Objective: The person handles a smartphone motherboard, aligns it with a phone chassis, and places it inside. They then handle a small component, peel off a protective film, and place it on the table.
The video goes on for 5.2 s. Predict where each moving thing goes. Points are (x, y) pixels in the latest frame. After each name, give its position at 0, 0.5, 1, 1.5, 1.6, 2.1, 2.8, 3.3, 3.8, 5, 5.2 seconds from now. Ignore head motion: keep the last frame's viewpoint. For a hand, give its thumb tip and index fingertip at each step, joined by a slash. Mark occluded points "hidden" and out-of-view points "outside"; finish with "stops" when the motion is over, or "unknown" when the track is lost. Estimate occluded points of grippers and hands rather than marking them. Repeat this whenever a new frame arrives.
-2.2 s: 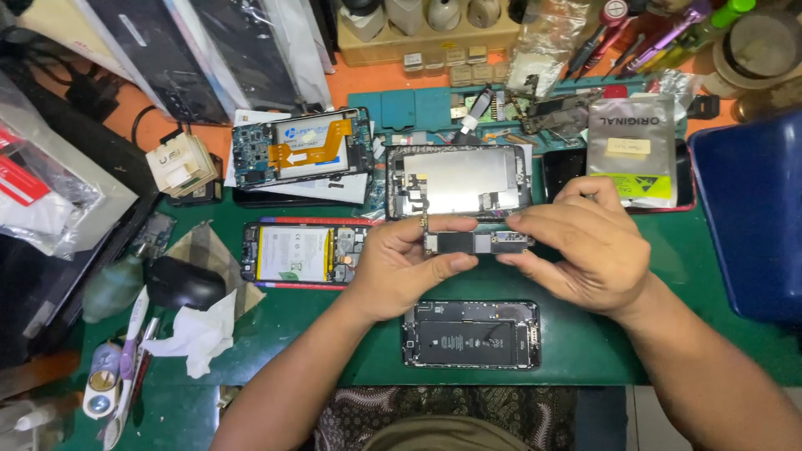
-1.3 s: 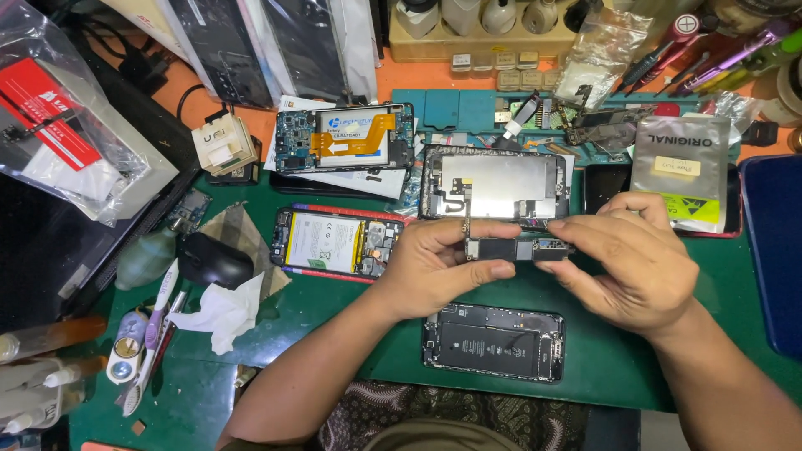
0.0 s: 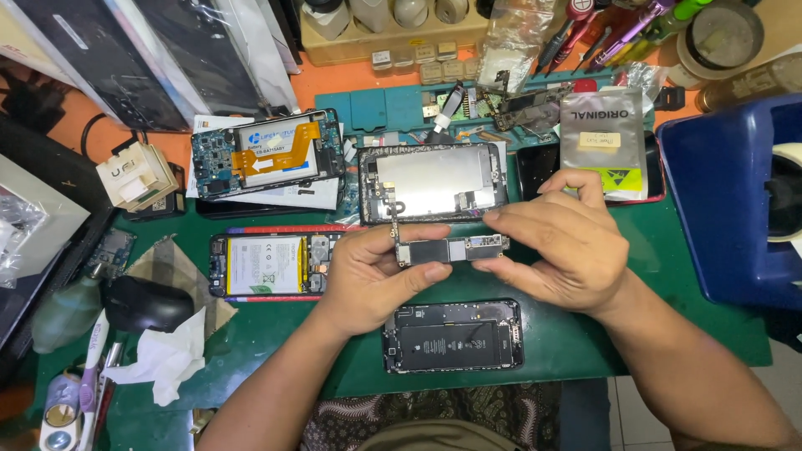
left hand: (444, 270)/(443, 233) (445, 269)/(442, 234) (440, 275)/(440, 236) (442, 275)/(439, 239) (443, 275)/(441, 239) (444, 278)/(441, 242) (444, 280)/(441, 254) (450, 286)/(425, 245) (446, 277)/(422, 256) (428, 258)/(416, 245) (430, 259)/(415, 246)
right hand: (470, 263)/(487, 223) (490, 264)/(460, 241) (481, 267)/(491, 227) (483, 269)/(492, 232) (483, 269)/(492, 232) (482, 270)/(492, 233) (483, 256)/(497, 246) (490, 250)/(497, 247) (491, 260)/(495, 251) (470, 270)/(484, 237) (471, 271)/(484, 236)

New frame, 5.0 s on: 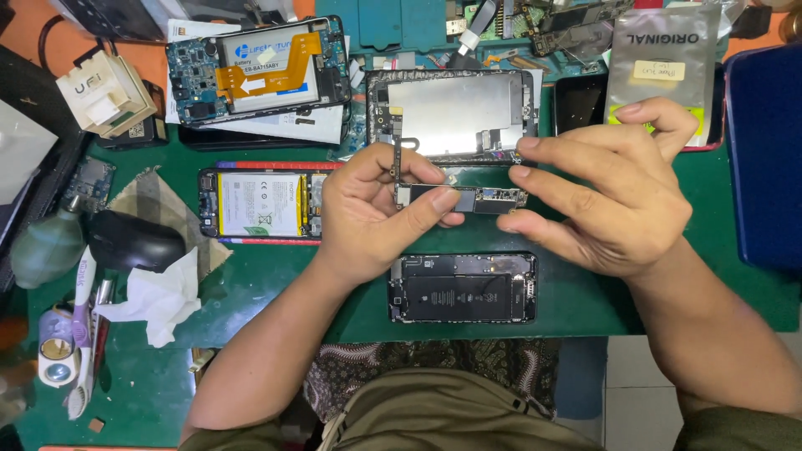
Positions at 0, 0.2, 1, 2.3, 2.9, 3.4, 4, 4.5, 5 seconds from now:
left hand: (447, 201)/(434, 185) (449, 202)/(432, 186) (450, 205)/(436, 189) (448, 204)/(438, 191) (450, 207)/(439, 191) (452, 206)/(448, 196) (468, 217)/(449, 194) (472, 223)/(453, 193) (455, 194)/(453, 174)
right hand: (497, 217)/(516, 179) (498, 218)/(517, 177) (497, 217)/(515, 175) (502, 215)/(519, 176) (499, 215)/(517, 176) (498, 210)/(520, 181) (520, 191)/(527, 181) (525, 185)/(531, 182) (495, 215)/(512, 177)

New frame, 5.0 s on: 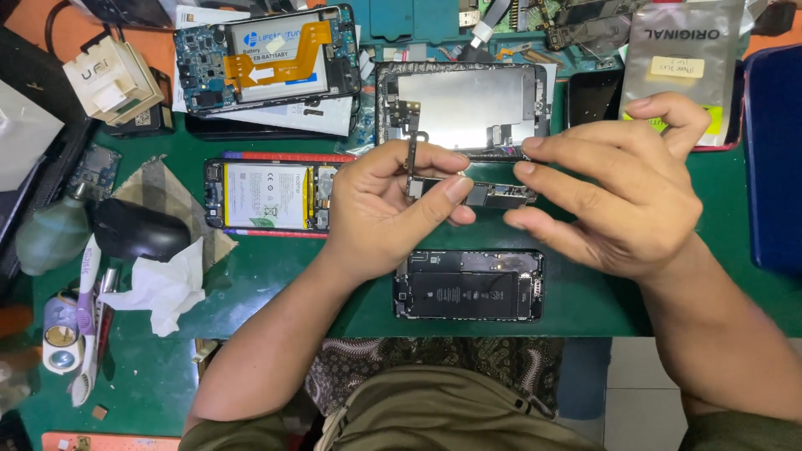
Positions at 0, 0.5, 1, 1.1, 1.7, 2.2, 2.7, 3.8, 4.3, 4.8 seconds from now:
smartphone motherboard: (474, 193) (491, 207) (505, 202) (488, 243) (459, 275) stops
left hand: (462, 188)/(461, 168) (464, 217)/(481, 216) (384, 308)/(371, 252) (401, 324)/(380, 265) (389, 323)/(389, 277) stops
right hand: (503, 210)/(521, 172) (508, 217)/(518, 185) (519, 224)/(523, 182) (496, 258)/(507, 229) (463, 278)/(479, 263) (459, 280)/(470, 261) (454, 279)/(470, 262) (454, 282)/(472, 261) (454, 279)/(472, 258) (458, 285)/(473, 260)

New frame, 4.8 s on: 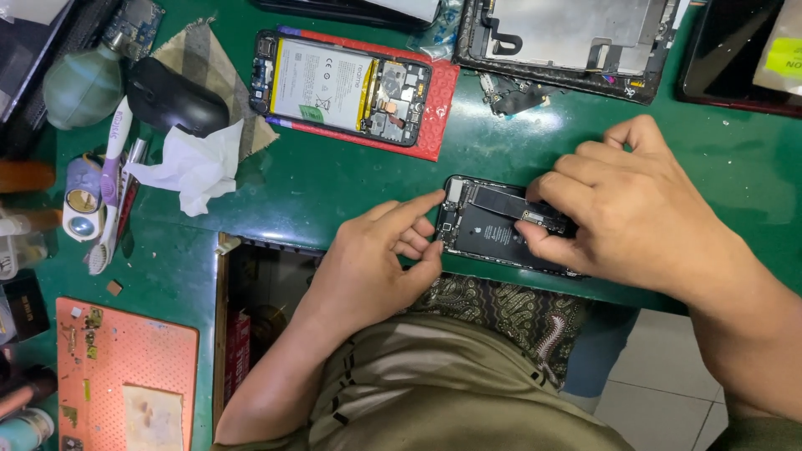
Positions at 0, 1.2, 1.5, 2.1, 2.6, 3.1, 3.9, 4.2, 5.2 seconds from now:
smartphone motherboard: (518, 207) (518, 204) (517, 204) (516, 206) (515, 204) (514, 200) (518, 205) (521, 208) (543, 207)
black phone chassis with black battery: (513, 225) (515, 226) (515, 225) (513, 225) (514, 227) (514, 227) (521, 229) (522, 234) (539, 232)
left hand: (435, 251)/(446, 200) (437, 249)/(445, 197) (436, 249)/(444, 197) (437, 249)/(445, 198) (437, 250)/(445, 198) (438, 251)/(446, 197) (448, 250)/(448, 199) (496, 237)/(506, 192) (516, 240)/(525, 201)
right hand: (519, 220)/(544, 195) (516, 220)/(538, 191) (515, 221)/(536, 192) (516, 222)/(535, 196) (516, 217)/(536, 193) (512, 220)/(531, 191) (546, 230)/(533, 197) (543, 225)/(528, 188) (596, 214)/(590, 202)

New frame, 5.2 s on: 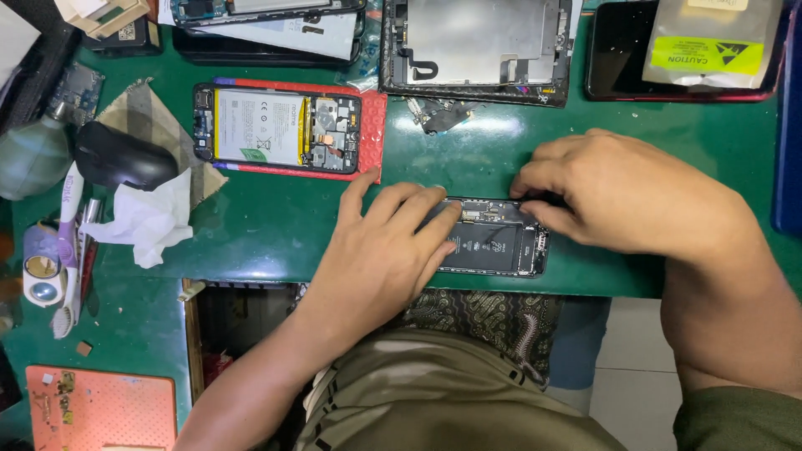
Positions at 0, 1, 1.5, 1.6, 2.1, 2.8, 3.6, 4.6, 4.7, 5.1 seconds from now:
smartphone motherboard: (476, 212) (503, 183) (491, 185) (491, 186) (496, 177) (501, 212) (481, 208) (480, 188) stops
black phone chassis with black battery: (472, 236) (501, 206) (493, 206) (493, 207) (495, 199) (501, 230) (479, 226) (482, 207) stops
left hand: (454, 245)/(454, 208) (488, 169)/(511, 162) (468, 176)/(495, 159) (468, 178)/(494, 161) (466, 172)/(505, 107) (476, 200)/(527, 106) (466, 200)/(473, 199) (464, 181)/(474, 174) (463, 182)/(474, 175) (467, 188)/(469, 194)
right hand: (527, 211)/(522, 200) (535, 181)/(541, 191) (521, 182)/(526, 191) (522, 183)/(523, 191) (526, 176)/(526, 179) (529, 220)/(537, 220) (501, 210)/(500, 216) (521, 187)/(493, 167) (520, 187)/(493, 167) (524, 181)/(496, 169)

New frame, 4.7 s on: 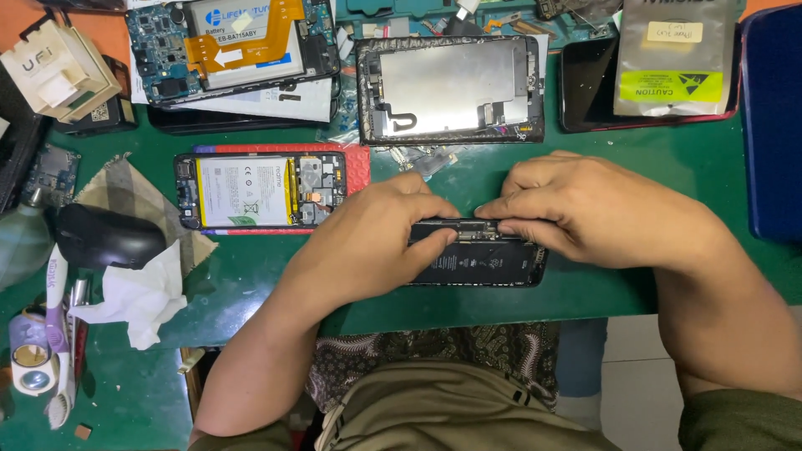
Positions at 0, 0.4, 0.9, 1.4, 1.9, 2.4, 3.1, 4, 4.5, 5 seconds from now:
phone screen assembly with silver backplate: (450, 89) (450, 89) (450, 89) (450, 89) (450, 89) (445, 89) (456, 94) (679, 148) (717, 138) (769, 178)
left hand: (451, 235)/(460, 223) (455, 242)/(458, 243) (453, 241)/(459, 230) (455, 253)/(471, 250) (447, 241)/(453, 217) (442, 246)/(444, 223) (390, 178)/(384, 173) (409, 166)/(407, 129) (396, 152)/(414, 116) (451, 166)/(441, 115)
right hand: (507, 233)/(477, 213) (510, 229)/(481, 217) (510, 231)/(482, 216) (515, 240)/(485, 220) (500, 234)/(483, 215) (502, 139)/(482, 50) (495, 151)/(468, 30) (646, 216)/(768, 170) (678, 211)/outside (725, 254)/outside

